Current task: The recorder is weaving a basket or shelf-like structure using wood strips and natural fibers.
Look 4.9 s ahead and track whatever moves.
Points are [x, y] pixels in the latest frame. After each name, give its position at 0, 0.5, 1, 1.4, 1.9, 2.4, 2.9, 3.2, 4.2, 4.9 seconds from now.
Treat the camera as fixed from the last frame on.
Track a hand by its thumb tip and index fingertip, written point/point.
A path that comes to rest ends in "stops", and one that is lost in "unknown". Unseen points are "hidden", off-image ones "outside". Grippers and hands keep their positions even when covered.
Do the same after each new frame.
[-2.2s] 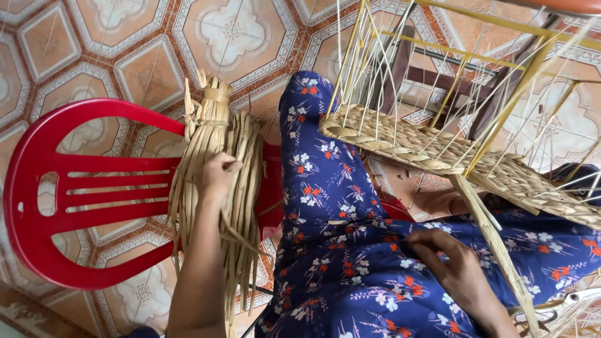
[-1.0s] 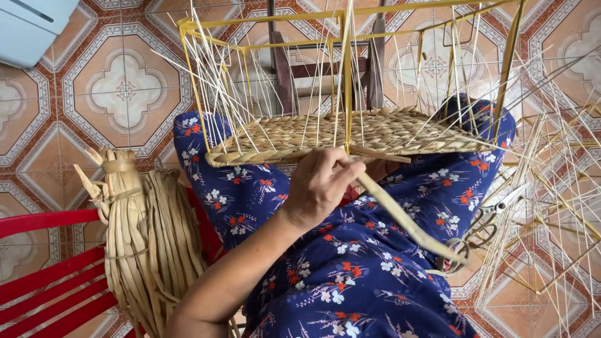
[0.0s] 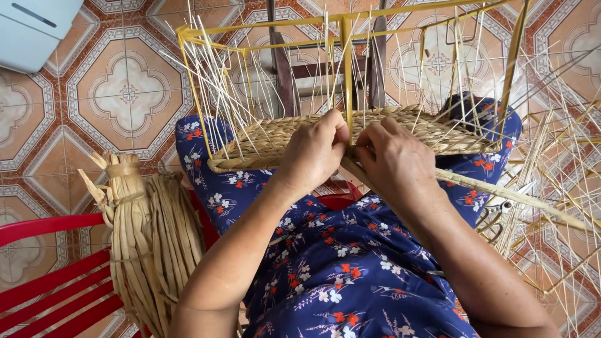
long dried fiber strand: [479, 186] [458, 190] [459, 175] [486, 184] [479, 171] [481, 110] [479, 86] [422, 214] hidden [403, 212]
shorter dried fiber strand: [355, 171] [394, 204] [395, 207] [363, 173] [370, 178] [512, 254] [407, 196] [389, 163] [513, 172] [496, 126]
left hand: [340, 140]/[341, 135] [335, 134]/[338, 128] [343, 147]/[342, 137] [333, 158]/[340, 134] [342, 168]/[363, 141] [358, 149]/[355, 146] [357, 151]/[355, 143] [360, 156]/[370, 144] [381, 157]/[373, 158] [369, 158]/[369, 149]
right hand: [357, 147]/[368, 145] [357, 142]/[355, 140] [357, 151]/[361, 140] [361, 155]/[370, 145] [381, 195]/[388, 176] [377, 179]/[372, 168] [431, 148]/[425, 152] [392, 163]/[402, 141] [396, 154]/[403, 138] [429, 131]/[423, 134]

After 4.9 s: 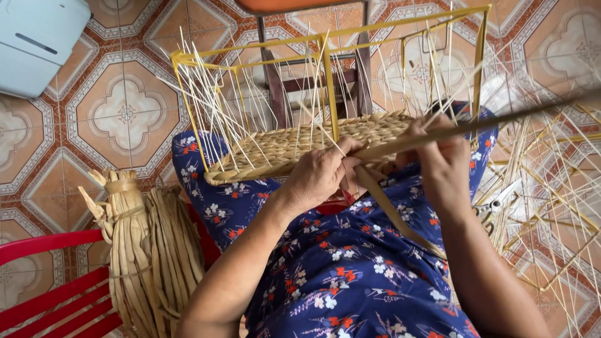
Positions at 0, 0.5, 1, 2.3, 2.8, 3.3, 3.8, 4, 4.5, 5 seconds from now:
yellow wire basket frame with woven base: [333, 108] [332, 108] [333, 105] [335, 107] [329, 108] [329, 111] [324, 119] [325, 122] [325, 114] [329, 114]
long dried fiber strand: [394, 211] [391, 179] [406, 188] [502, 160] [496, 110] [501, 109] [508, 145] [504, 112] [507, 109] [408, 72]
shorter dried fiber strand: [479, 124] [483, 133] [487, 145] [408, 157] [504, 160] [391, 236] [401, 255] [412, 262] [410, 256] [442, 245]
left hand: [358, 161]/[358, 152] [365, 145]/[360, 156] [374, 148]/[365, 144] [386, 150]/[377, 146] [374, 149]/[370, 140] [375, 152]/[367, 139] [369, 167]/[363, 158] [368, 164]/[365, 161] [367, 154]/[365, 149] [364, 147]/[362, 149]
right hand: [414, 132]/[408, 135] [392, 142]/[390, 136] [386, 158]/[391, 151] [409, 154]/[425, 136] [388, 179]/[398, 173] [437, 278]/[432, 266] [427, 152]/[434, 129] [421, 146]/[417, 143] [406, 179]/[397, 169] [398, 169]/[391, 156]

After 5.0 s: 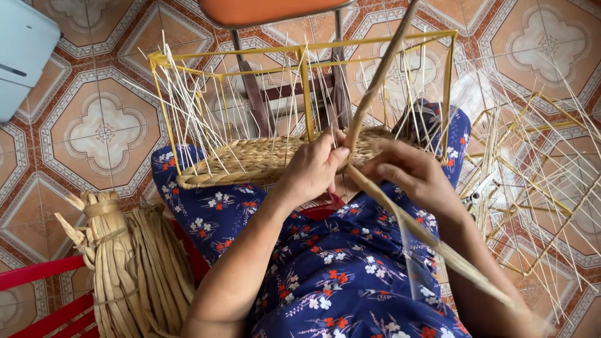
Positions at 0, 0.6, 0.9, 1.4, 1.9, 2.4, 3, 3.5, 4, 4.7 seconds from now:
long dried fiber strand: [380, 75] [486, 209] [479, 192] [428, 183] [384, 175] [388, 186] [403, 194] [393, 184] [394, 194] [420, 89]
shorter dried fiber strand: [427, 239] [440, 235] [442, 231] [481, 208] [428, 62] [395, 63] [453, 99] [490, 172] [471, 169] [398, 185]
left hand: [345, 150]/[344, 151] [358, 159]/[344, 142] [366, 158]/[365, 154] [374, 173]/[376, 164] [365, 150]/[363, 149] [362, 148]/[361, 144] [376, 153]/[374, 152] [385, 177]/[377, 156] [379, 155]/[379, 152] [379, 156]/[377, 154]
right hand: [379, 169]/[371, 156] [391, 161]/[396, 156] [420, 178]/[414, 172] [418, 197]/[416, 180] [398, 162]/[394, 156] [394, 172]/[384, 170] [405, 163]/[402, 141] [401, 154]/[414, 159] [409, 201]/[396, 201] [414, 171]/[407, 151]

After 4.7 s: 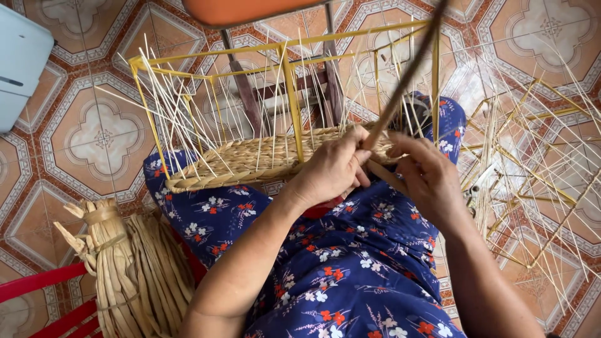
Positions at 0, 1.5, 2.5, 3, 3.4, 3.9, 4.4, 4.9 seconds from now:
long dried fiber strand: [406, 80] [463, 166] [415, 191] [426, 194] [435, 196] [463, 89] [506, 165] [496, 167]
shorter dried fiber strand: [390, 178] [439, 179] [506, 119] [510, 179] [483, 160] [420, 176] [422, 186] [423, 191]
left hand: [369, 150]/[367, 148] [392, 158]/[391, 152] [395, 145]/[394, 152] [416, 164]/[407, 145] [403, 155]/[405, 148] [405, 148]/[402, 147] [414, 149]/[410, 150] [427, 157]/[427, 152]
right hand: [405, 164]/[397, 144] [450, 189]/[426, 189] [412, 155]/[424, 144] [413, 152]/[426, 159] [438, 205]/[422, 206] [437, 166]/[424, 162] [422, 156]/[436, 157] [430, 158]/[435, 159]

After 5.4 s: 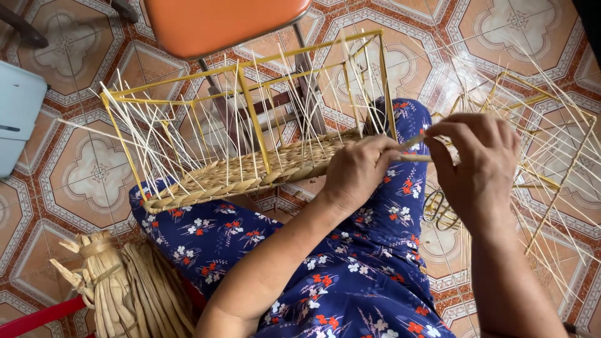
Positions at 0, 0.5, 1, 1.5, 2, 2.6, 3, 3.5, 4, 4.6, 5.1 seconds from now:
yellow wire basket frame with woven base: [260, 130] [257, 133] [255, 134] [254, 130] [252, 130] [203, 107] [152, 115] [240, 136] [258, 154] [228, 179] [207, 188]
long dried fiber strand: [418, 158] [371, 87] [450, 138] [426, 135] [365, 102] [281, 58] [108, 83] [222, 240] [240, 267] [222, 311] [225, 307]
shorter dried fiber strand: [418, 139] [419, 119] [399, 166] [409, 169] [350, 125] [244, 48] outside [173, 190] [218, 228] [180, 261] [165, 262]
left hand: [396, 152]/[393, 150] [388, 147]/[382, 144] [388, 156]/[368, 148] [384, 156]/[387, 142] [396, 142]/[390, 130] [222, 51]/[204, 47] outside [130, 231]/[121, 226] [181, 244]/[169, 233] [158, 267]/[163, 260] [176, 254]/[176, 249]
right hand: [423, 141]/[430, 132] [397, 136]/[401, 128] [420, 144]/[418, 136] [424, 174]/[413, 175] [396, 131]/[396, 131] [382, 135]/[379, 121] [312, 97]/[288, 74] [367, 108]/[358, 84] [385, 151]/[383, 121] [198, 249]/[184, 226] [178, 262]/[162, 255]

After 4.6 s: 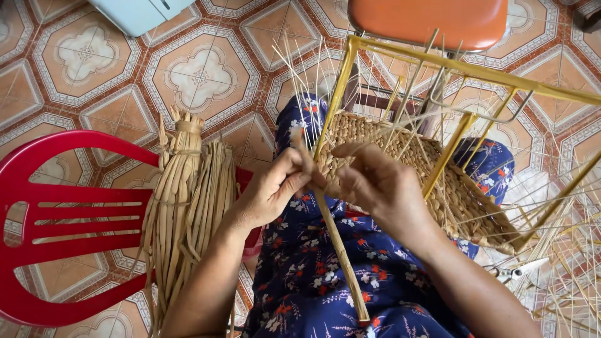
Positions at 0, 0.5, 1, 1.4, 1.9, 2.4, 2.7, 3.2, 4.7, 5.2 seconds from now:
long dried fiber strand: [340, 249] [346, 247] [341, 247] [347, 245] [366, 167] [378, 177] [386, 184] [371, 199] [384, 242] [380, 238]
shorter dried fiber strand: [324, 183] [355, 178] [351, 193] [347, 199] [366, 231] [362, 236] [371, 232] [378, 221] [382, 169] [394, 203]
left hand: [308, 175]/[314, 173] [329, 176]/[336, 172] [323, 172]/[329, 176] [329, 168]/[332, 167] [334, 184]/[330, 178] [340, 180]/[338, 179] [352, 189]/[354, 182] [339, 172]/[336, 176] [360, 186]/[358, 182] [368, 187]/[369, 182]
right hand: [345, 185]/[341, 159] [363, 185]/[363, 171] [375, 214]/[375, 196] [357, 243]/[343, 219] [366, 212]/[361, 194] [354, 197]/[347, 186] [376, 189]/[388, 169] [397, 220]/[400, 212] [408, 188]/[404, 190] [383, 204]/[397, 189]

